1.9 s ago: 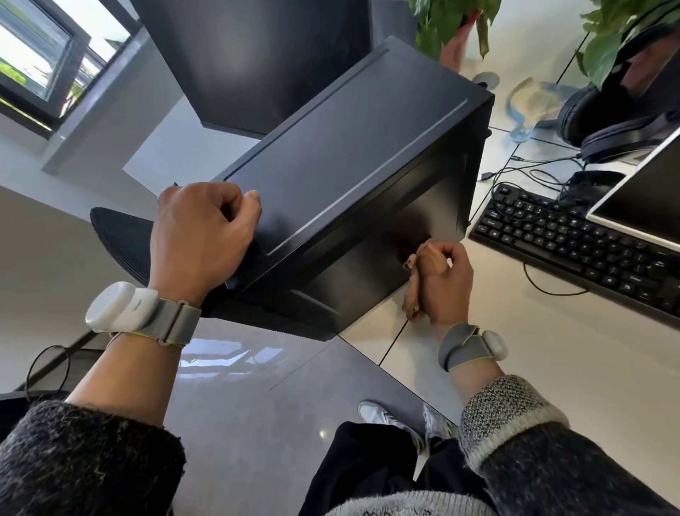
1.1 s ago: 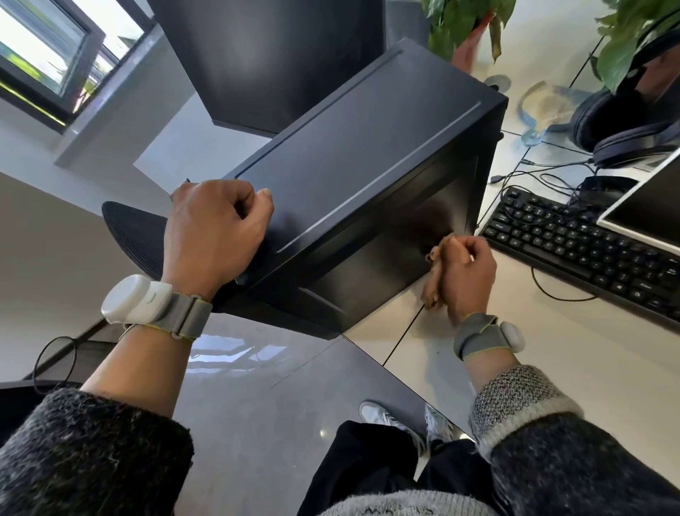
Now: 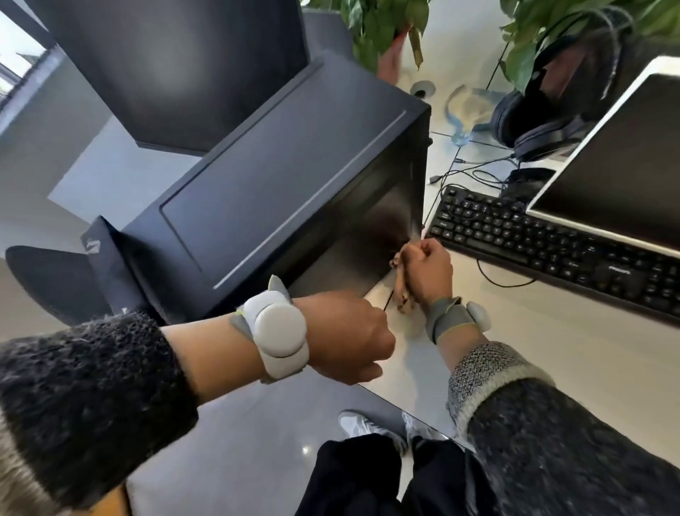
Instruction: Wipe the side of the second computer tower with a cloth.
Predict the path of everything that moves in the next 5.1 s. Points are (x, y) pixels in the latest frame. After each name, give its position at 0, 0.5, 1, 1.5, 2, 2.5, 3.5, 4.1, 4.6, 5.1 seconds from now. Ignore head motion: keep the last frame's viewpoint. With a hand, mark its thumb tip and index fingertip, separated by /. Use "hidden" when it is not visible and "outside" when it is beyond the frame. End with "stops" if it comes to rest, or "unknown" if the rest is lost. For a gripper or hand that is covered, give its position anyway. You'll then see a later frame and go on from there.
tan cloth: (402, 279) (412, 255) (416, 260) (416, 256) (404, 270) (417, 254) (413, 260) (353, 329) (344, 331) (336, 340)
left hand: (383, 361)/(365, 346) (393, 368)/(368, 350) (383, 356)/(369, 341) (393, 268)/(376, 271) (394, 286)/(360, 272) (379, 327)/(351, 307) (377, 330)/(351, 311) (374, 330)/(355, 311) (377, 326)/(358, 309) (382, 320)/(361, 303)
right hand: (413, 248)/(409, 252) (423, 232)/(419, 234) (423, 234)/(417, 233) (411, 242)/(413, 235) (398, 264)/(393, 259) (412, 260)/(409, 244) (405, 267)/(405, 252) (367, 309)/(360, 320) (349, 324)/(341, 325) (344, 332)/(331, 334)

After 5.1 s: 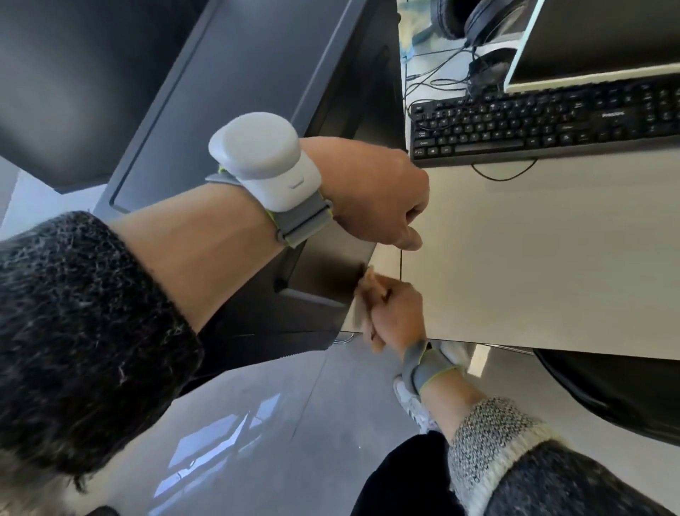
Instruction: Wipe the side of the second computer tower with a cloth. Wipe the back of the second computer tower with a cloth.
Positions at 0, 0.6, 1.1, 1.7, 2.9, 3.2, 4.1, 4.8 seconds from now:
black computer tower: (271, 106) (271, 106) (271, 106) (271, 106) (261, 157) (267, 186) (387, 122) (405, 157)
tan cloth: (369, 301) (347, 337) (370, 278) (404, 286) (139, 324) (252, 343) (471, 351) (229, 371)
left hand: (425, 235)/(394, 229) (427, 232)/(392, 224) (424, 227)/(391, 220) (451, 237)/(406, 230) (30, 265)/(68, 259) (99, 338)/(137, 338) (391, 329)/(428, 325) (190, 266)/(217, 286)
right hand: (373, 289)/(360, 297) (355, 324)/(348, 330) (373, 279)/(367, 270) (404, 280)/(386, 278) (159, 397)/(125, 321) (289, 410)/(221, 330) (435, 424)/(403, 294) (197, 303)/(235, 324)

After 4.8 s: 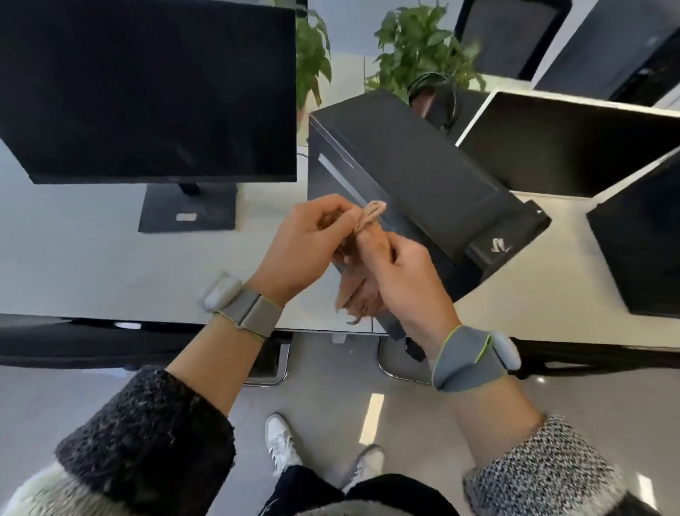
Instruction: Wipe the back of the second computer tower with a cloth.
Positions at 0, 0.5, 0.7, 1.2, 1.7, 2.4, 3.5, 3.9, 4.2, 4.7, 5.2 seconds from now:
tan cloth: (358, 275) (408, 321) (414, 310) (390, 293) (378, 280) (380, 288) (379, 284) (369, 269) (360, 252) stops
left hand: (353, 212)/(361, 225) (387, 235)/(406, 224) (390, 231)/(404, 216) (389, 196)/(397, 193) (388, 172)/(394, 169) (385, 174)/(392, 171) (385, 174)/(392, 170) (385, 175)/(393, 171) (385, 175)/(393, 170) (384, 176)/(393, 170) (353, 139)/(356, 141)
right hand: (364, 227)/(357, 252) (429, 280)/(405, 308) (446, 269)/(414, 292) (425, 269)/(398, 277) (407, 249)/(384, 264) (405, 263)/(388, 275) (400, 248)/(382, 265) (396, 239)/(376, 258) (388, 224)/(365, 240) (377, 223)/(356, 244) (383, 220)/(363, 243)

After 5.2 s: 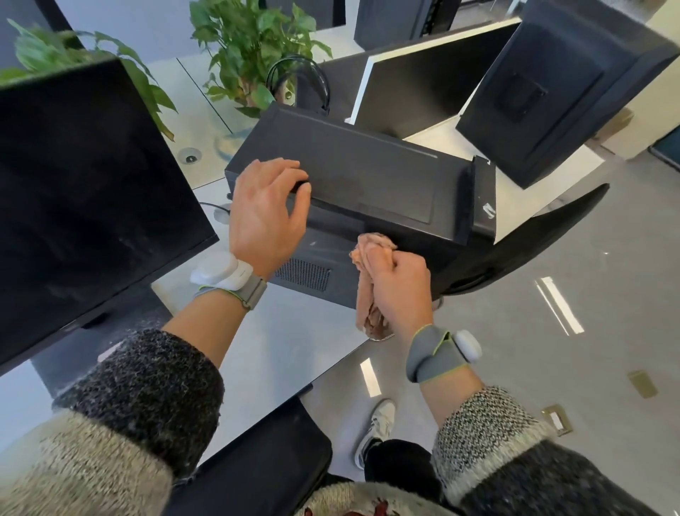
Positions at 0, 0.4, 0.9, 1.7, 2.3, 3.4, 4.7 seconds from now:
tan cloth: (368, 287) (361, 286) (352, 284) (333, 279) (328, 277) (286, 256) (330, 277)
left hand: (303, 183)/(300, 182) (294, 185)/(296, 179) (294, 189)/(294, 182) (293, 190)/(294, 182) (258, 168)/(260, 172) (248, 169)/(237, 156) (246, 171)/(237, 157)
right hand: (372, 245)/(371, 277) (362, 245)/(357, 275) (352, 243)/(347, 273) (340, 239)/(333, 272) (328, 233)/(328, 269) (290, 211)/(280, 247) (331, 236)/(318, 258)

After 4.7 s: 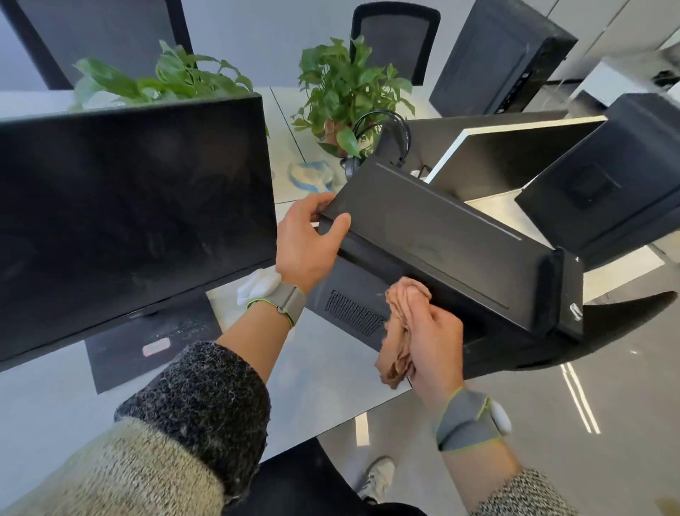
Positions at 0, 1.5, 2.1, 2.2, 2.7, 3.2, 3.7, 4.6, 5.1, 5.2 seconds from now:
tan cloth: (397, 330) (343, 292) (347, 290) (368, 304) (455, 354) (482, 393) (494, 391) (480, 392) (461, 390) (472, 379)
left hand: (345, 213)/(336, 197) (325, 209)/(329, 204) (330, 207)/(334, 211) (336, 204)/(335, 211) (388, 226)/(381, 213) (490, 240)/(462, 260) (475, 238)/(453, 256) (475, 236)/(454, 257) (473, 236)/(457, 259) (473, 235)/(460, 258)
right hand: (407, 290)/(388, 308) (357, 252)/(342, 284) (361, 250)/(345, 281) (385, 263)/(365, 288) (477, 315)/(447, 327) (512, 359)/(479, 361) (519, 363)/(496, 360) (494, 357)/(476, 361) (475, 355)/(456, 354) (492, 345)/(474, 344)

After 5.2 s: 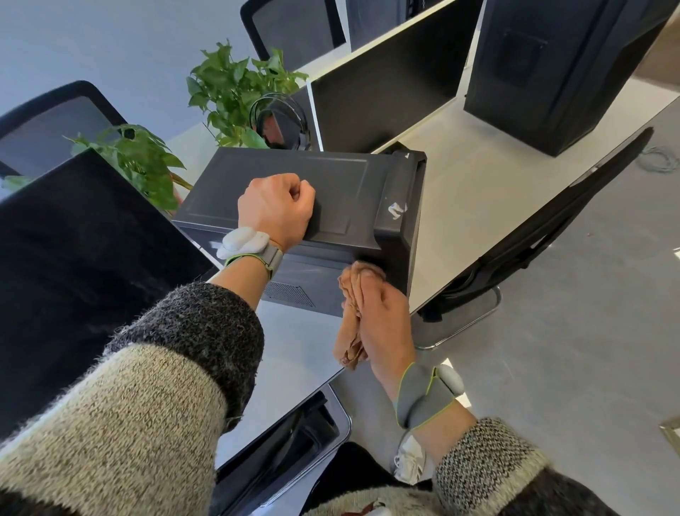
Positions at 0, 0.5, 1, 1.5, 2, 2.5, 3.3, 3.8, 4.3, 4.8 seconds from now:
tan cloth: (352, 314) (369, 324) (370, 330) (346, 319) (340, 319) (339, 326) (329, 321) (321, 323) (304, 315) (295, 308)
left hand: (301, 181)/(290, 208) (302, 181)/(288, 208) (302, 181)/(288, 208) (301, 181)/(288, 208) (301, 182)/(288, 209) (303, 182)/(286, 209) (303, 189)/(288, 213) (271, 175)/(253, 203) (245, 177)/(227, 201) (242, 178)/(226, 201)
right hand: (365, 275)/(343, 280) (380, 291)/(362, 294) (379, 295)/(359, 300) (352, 279)/(336, 291) (346, 281)/(332, 292) (347, 290)/(329, 300) (326, 280)/(322, 299) (323, 284)/(308, 301) (314, 275)/(296, 290) (305, 271)/(292, 290)

